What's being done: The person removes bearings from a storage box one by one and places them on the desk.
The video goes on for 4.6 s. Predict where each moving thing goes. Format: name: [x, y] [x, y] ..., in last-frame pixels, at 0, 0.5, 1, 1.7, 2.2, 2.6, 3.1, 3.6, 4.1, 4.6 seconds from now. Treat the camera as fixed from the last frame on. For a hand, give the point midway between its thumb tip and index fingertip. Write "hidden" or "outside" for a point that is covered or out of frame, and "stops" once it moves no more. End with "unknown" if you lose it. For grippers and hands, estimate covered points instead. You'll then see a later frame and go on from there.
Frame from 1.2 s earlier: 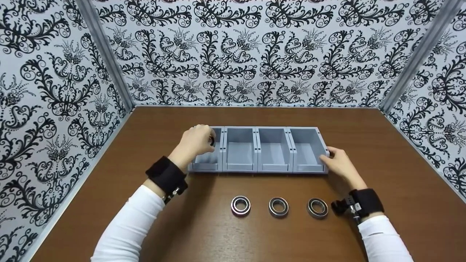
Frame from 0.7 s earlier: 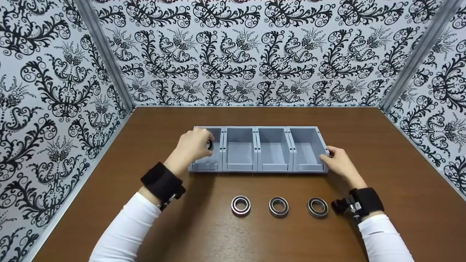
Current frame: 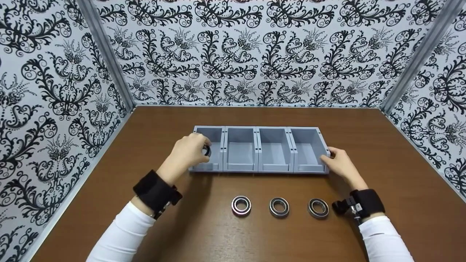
metal ball bearing: [206, 151] [205, 155] [206, 160] [205, 167] [204, 172] [206, 177] [207, 183] [207, 189] [208, 194] [206, 198]
left hand: [210, 154] [210, 158] [210, 164] [209, 171] [208, 178] [208, 184] [210, 190] [211, 196] [210, 201] [209, 206]

